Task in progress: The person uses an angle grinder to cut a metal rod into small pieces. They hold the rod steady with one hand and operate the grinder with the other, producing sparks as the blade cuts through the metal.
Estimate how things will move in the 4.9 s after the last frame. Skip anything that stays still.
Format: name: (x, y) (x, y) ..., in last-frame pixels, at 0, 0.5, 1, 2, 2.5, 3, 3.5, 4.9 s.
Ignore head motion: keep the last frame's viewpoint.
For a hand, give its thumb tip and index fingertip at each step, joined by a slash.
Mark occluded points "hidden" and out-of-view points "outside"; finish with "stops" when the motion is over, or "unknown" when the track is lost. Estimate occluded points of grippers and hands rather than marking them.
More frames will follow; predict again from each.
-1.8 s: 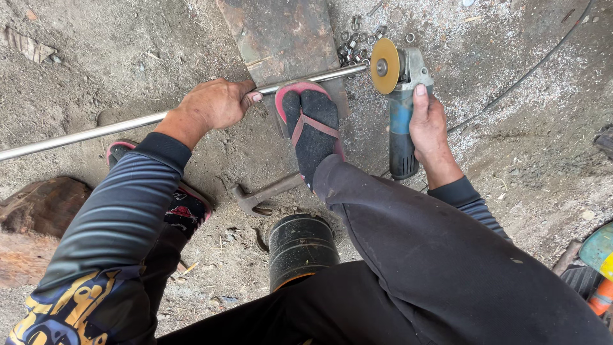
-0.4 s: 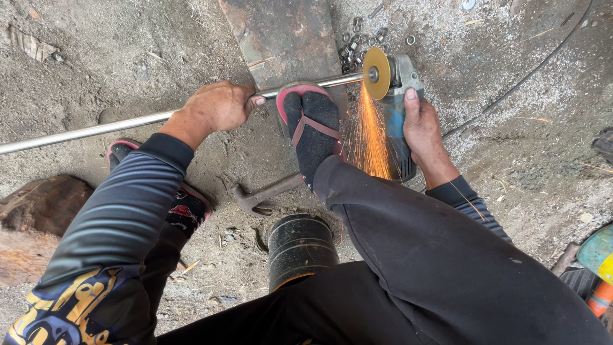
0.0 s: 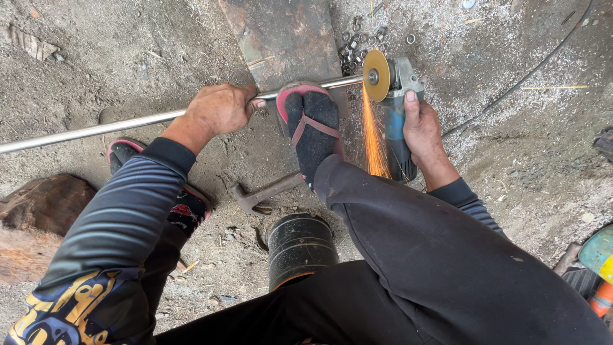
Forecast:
long shiny metal rod: (182, 113) (183, 119) (184, 122) (182, 114) (180, 117) (167, 120) (149, 131) (144, 127)
left hand: (257, 103)/(251, 97) (256, 112)/(255, 96) (255, 104)/(243, 116) (255, 105)/(242, 100) (251, 110)/(243, 99) (252, 115)/(244, 98) (256, 103)/(243, 107) (257, 111)/(241, 102)
right hand: (411, 91)/(397, 102) (412, 95)/(397, 107) (410, 99)/(400, 113) (410, 95)/(396, 111) (410, 95)/(397, 112) (408, 99)/(396, 115) (400, 100)/(395, 116) (402, 100)/(394, 115)

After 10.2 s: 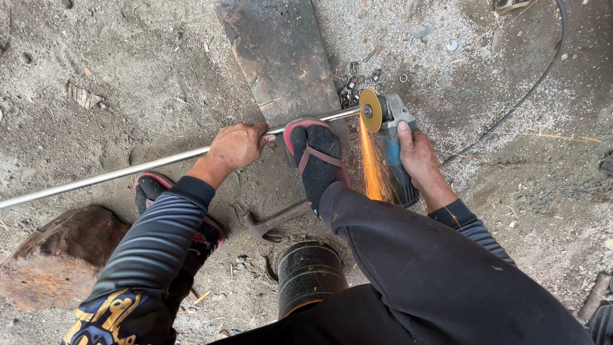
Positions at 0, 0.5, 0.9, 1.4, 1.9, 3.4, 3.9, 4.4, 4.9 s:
left hand: (272, 136)/(262, 135) (267, 141)/(259, 138) (254, 136)/(247, 129) (255, 141)/(244, 138) (254, 145)/(246, 135) (256, 144)/(249, 130) (257, 146)/(249, 135) (259, 139)/(251, 136) (253, 143)/(247, 136)

